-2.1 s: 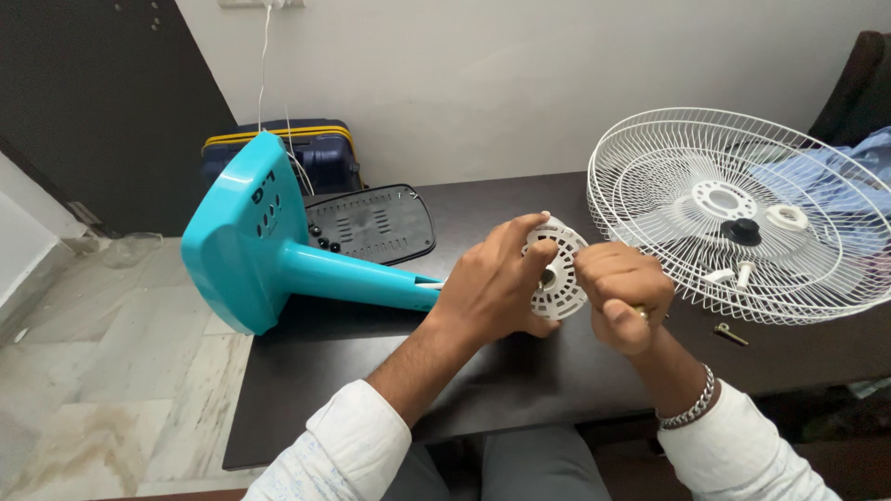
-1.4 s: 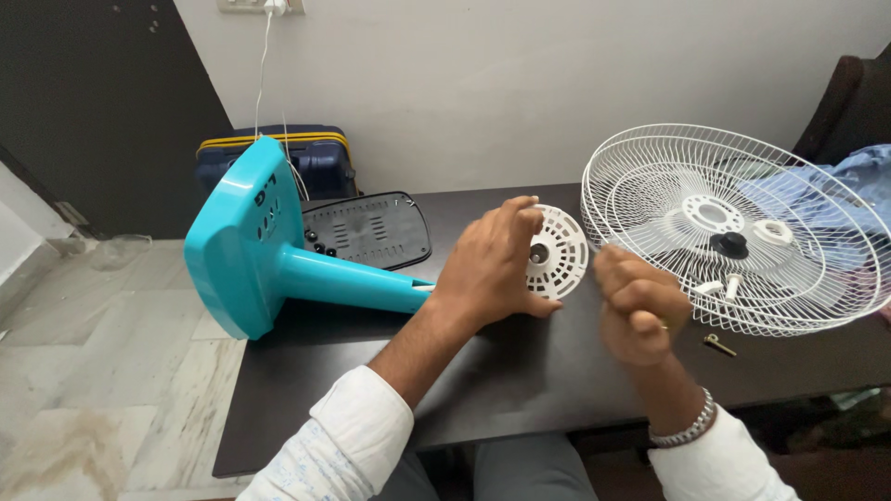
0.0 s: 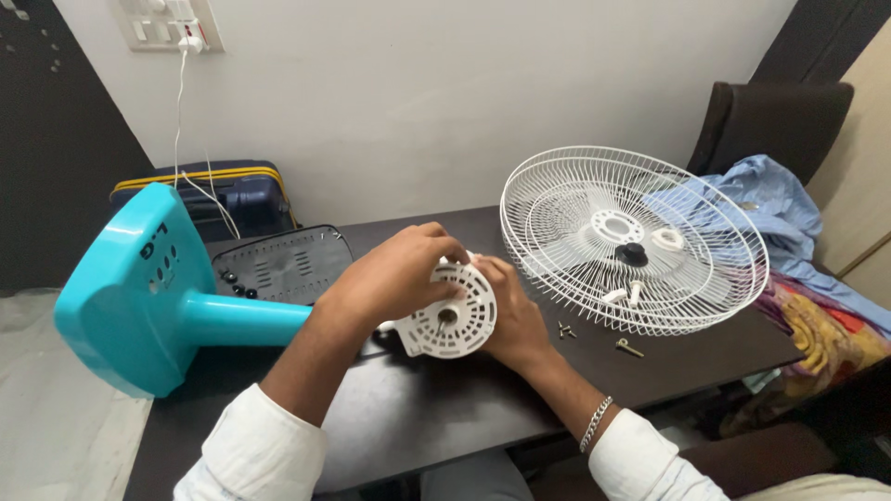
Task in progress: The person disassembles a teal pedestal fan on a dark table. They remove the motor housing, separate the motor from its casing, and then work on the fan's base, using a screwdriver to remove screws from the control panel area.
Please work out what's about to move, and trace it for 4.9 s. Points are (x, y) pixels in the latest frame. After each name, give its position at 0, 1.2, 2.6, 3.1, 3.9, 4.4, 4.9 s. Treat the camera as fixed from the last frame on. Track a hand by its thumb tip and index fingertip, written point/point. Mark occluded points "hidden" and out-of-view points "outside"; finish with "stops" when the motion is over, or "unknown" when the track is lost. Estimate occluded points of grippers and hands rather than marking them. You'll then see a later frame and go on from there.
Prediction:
white fan motor housing: (452, 295) (448, 302) (435, 304) (427, 300) (429, 314) (424, 313) (421, 311)
round white perforated motor cover: (448, 312) (440, 345) (436, 351) (434, 349) (432, 355) (424, 350) (422, 351)
yellow-handled screwdriver: hidden (480, 292) (476, 298) (469, 292) (442, 260) (436, 255) (437, 254)
left hand: (458, 293)/(466, 260) (445, 336)/(440, 311) (415, 345)/(409, 303) (425, 387)/(400, 327) (400, 350)/(401, 329) (439, 357)/(414, 310) (427, 353)/(425, 320)
right hand: (454, 327)/(478, 259) (453, 334)/(463, 284) (458, 343)/(449, 295) (459, 317)/(442, 303) (429, 288)/(419, 279) (418, 284)/(422, 268) (420, 279)/(425, 266)

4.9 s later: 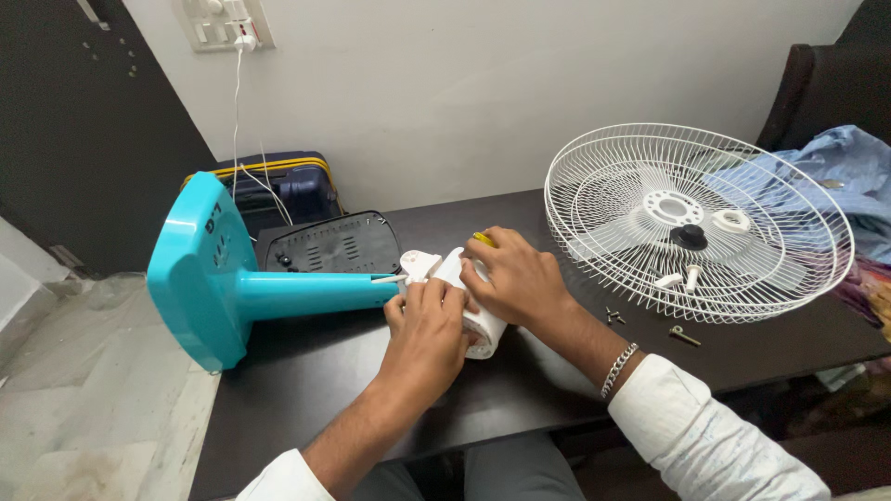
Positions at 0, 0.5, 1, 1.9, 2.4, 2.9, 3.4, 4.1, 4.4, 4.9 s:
yellow-handled screwdriver: (483, 239) (485, 238) (486, 235) (482, 233) (476, 232) (474, 229) (478, 230) (473, 230) (466, 228) (464, 227)
left hand: (472, 338)/(471, 305) (468, 332)/(471, 309) (474, 332)/(474, 311) (489, 347)/(456, 306) (498, 348)/(443, 300) (496, 335)/(438, 296) (497, 335)/(444, 297) (496, 355)/(469, 302) (487, 368)/(482, 321) (462, 325)/(463, 322)
right hand: (466, 264)/(470, 251) (473, 262)/(475, 250) (475, 259)/(474, 254) (468, 254)/(472, 250) (454, 259)/(455, 245) (452, 258)/(461, 247) (454, 260)/(465, 246) (444, 267)/(464, 248) (440, 268)/(461, 247) (436, 270)/(459, 250)

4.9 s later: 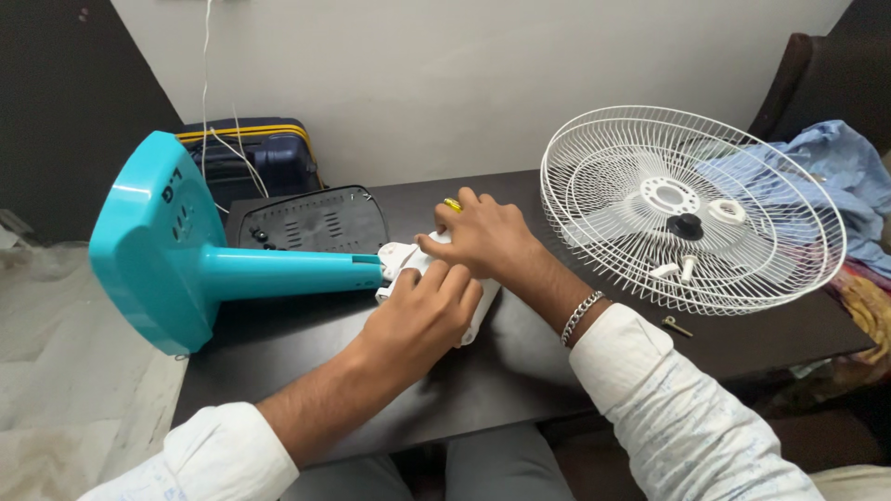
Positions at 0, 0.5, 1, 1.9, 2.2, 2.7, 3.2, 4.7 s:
teal fan base with neck: (198, 267) (198, 267) (198, 267) (198, 267) (184, 265) (176, 273) (163, 276) (135, 296)
white fan motor housing: (450, 281) (446, 284) (458, 289) (456, 283) (465, 282) (471, 281) (470, 282) (479, 272)
round white perforated motor cover: (452, 328) (447, 326) (441, 324) (436, 325) (452, 331) (465, 332) (451, 265) (489, 235)
yellow-handled screwdriver: (452, 205) (450, 204) (455, 206) (485, 208) (510, 214) (503, 226) (510, 259) hidden
left hand: (448, 306)/(449, 304) (441, 314)/(447, 297) (464, 361)/(444, 286) (426, 332)/(398, 312) (426, 337)/(411, 304) (435, 339)/(427, 315) (420, 291)/(404, 264) (292, 314)/(347, 252)
right hand: (422, 248)/(446, 228) (422, 248)/(445, 228) (420, 244)/(447, 229) (453, 223)/(467, 215) (488, 231)/(483, 229) (494, 242)/(475, 229) (474, 345)/(491, 227) (478, 303)/(517, 203)

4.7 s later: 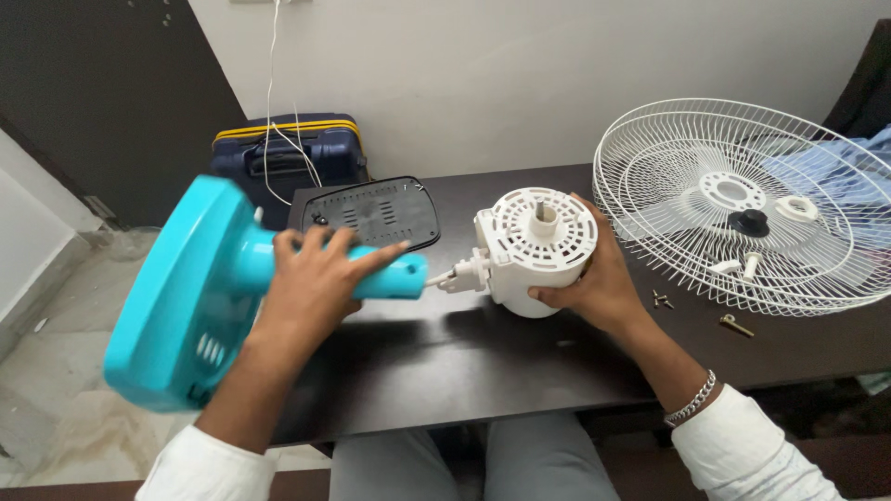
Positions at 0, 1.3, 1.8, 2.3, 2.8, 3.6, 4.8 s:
teal fan base with neck: (223, 276) (320, 265) stops
white fan motor housing: (532, 264) (577, 260) (577, 258) (580, 261) (576, 269) (570, 271) (555, 258)
round white perforated motor cover: (543, 228) (569, 233) (566, 226) (570, 229) (565, 242) (554, 232) (535, 209)
left hand: (352, 299)/(405, 242) (599, 280)/(607, 230) (596, 270)/(588, 223) (603, 275)/(594, 235) (596, 294)/(586, 233) (578, 274)/(559, 236) (554, 234)/(529, 218)
right hand: (530, 296)/(572, 197) (574, 315)/(616, 206) (556, 306)/(617, 211) (557, 314)/(622, 213) (562, 321)/(609, 212) (544, 301)/(600, 217) (530, 280)/(577, 158)

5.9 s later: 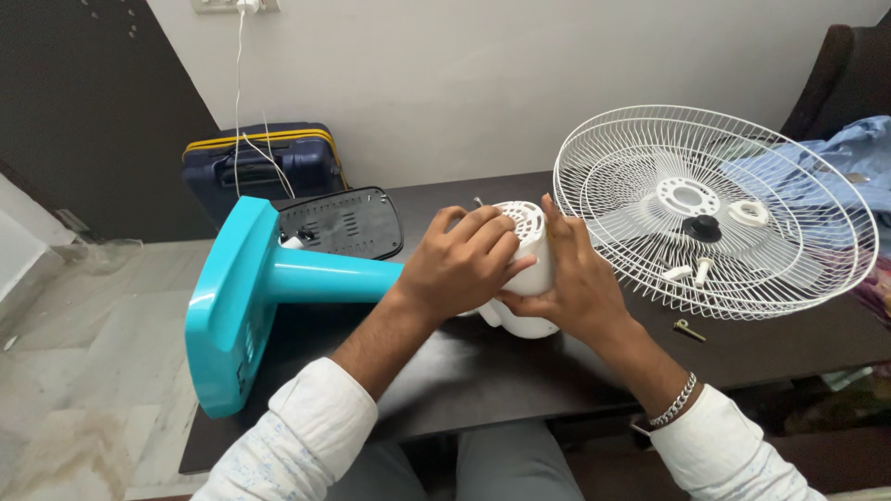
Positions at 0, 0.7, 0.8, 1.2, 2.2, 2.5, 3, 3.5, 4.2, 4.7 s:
white fan motor housing: (522, 276) (528, 280) (529, 282) (532, 284) (527, 286) (525, 287) (519, 290) (513, 287) (509, 251) (511, 225)
round white perforated motor cover: (505, 227) (520, 232) (523, 234) (522, 243) (521, 250) (517, 250) (513, 246) (458, 189) (467, 242) (557, 275)
yellow-handled screwdriver: hidden hidden (565, 245) (572, 255) (569, 261) (567, 262) (564, 273) (565, 273) (569, 275) (637, 300)
left hand: (530, 260)/(505, 241) (539, 258)/(522, 236) (546, 262)/(530, 233) (543, 298)/(537, 155) (520, 306)/(529, 194) (518, 301)/(524, 201) (514, 281)/(516, 227) (458, 154)/(496, 175) (488, 260)/(477, 200) (553, 347)/(588, 227)
right hand: (497, 302)/(553, 196) (500, 314)/(570, 212) (504, 317)/(576, 212) (508, 324)/(577, 217) (511, 330)/(569, 224) (511, 330)/(560, 228) (515, 337)/(550, 246) (520, 336)/(545, 283) (564, 300)/(556, 289) (600, 314)/(601, 272)

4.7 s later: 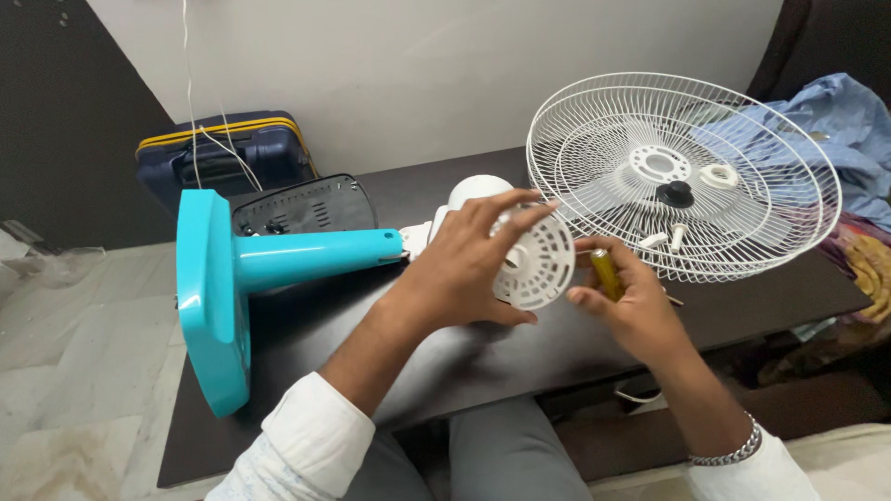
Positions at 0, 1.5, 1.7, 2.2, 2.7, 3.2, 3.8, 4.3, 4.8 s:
teal fan base with neck: (237, 274) (237, 274) (237, 274) (237, 274) (237, 274) (237, 274) (226, 279) (236, 280) (219, 284)
white fan motor housing: (477, 209) (491, 234) (489, 234) (487, 234) (489, 237) (486, 235) (471, 238) (477, 241) (489, 248)
round white perforated motor cover: (526, 256) (601, 333) (573, 320) (730, 296) (756, 193) (734, 219) (722, 226) stops
yellow-handled screwdriver: (607, 274) (660, 380) (621, 373) (802, 373) (792, 236) (770, 220) (545, 281) (529, 282) (559, 248)
left hand: (528, 328)/(554, 205) (500, 268)/(497, 237) (503, 273)/(498, 243) (497, 268)/(497, 241) (485, 258)/(488, 239) (473, 249)/(480, 236) (411, 271)/(419, 218) (418, 281)/(429, 230) (426, 277)/(431, 234)
right hand: (572, 291)/(571, 249) (642, 376)/(634, 349) (608, 376)/(597, 345) (766, 352)/(771, 330) (774, 243)/(795, 228) (734, 239)/(747, 200) (508, 301)/(524, 236) (522, 288)/(513, 226) (538, 255)/(529, 212)

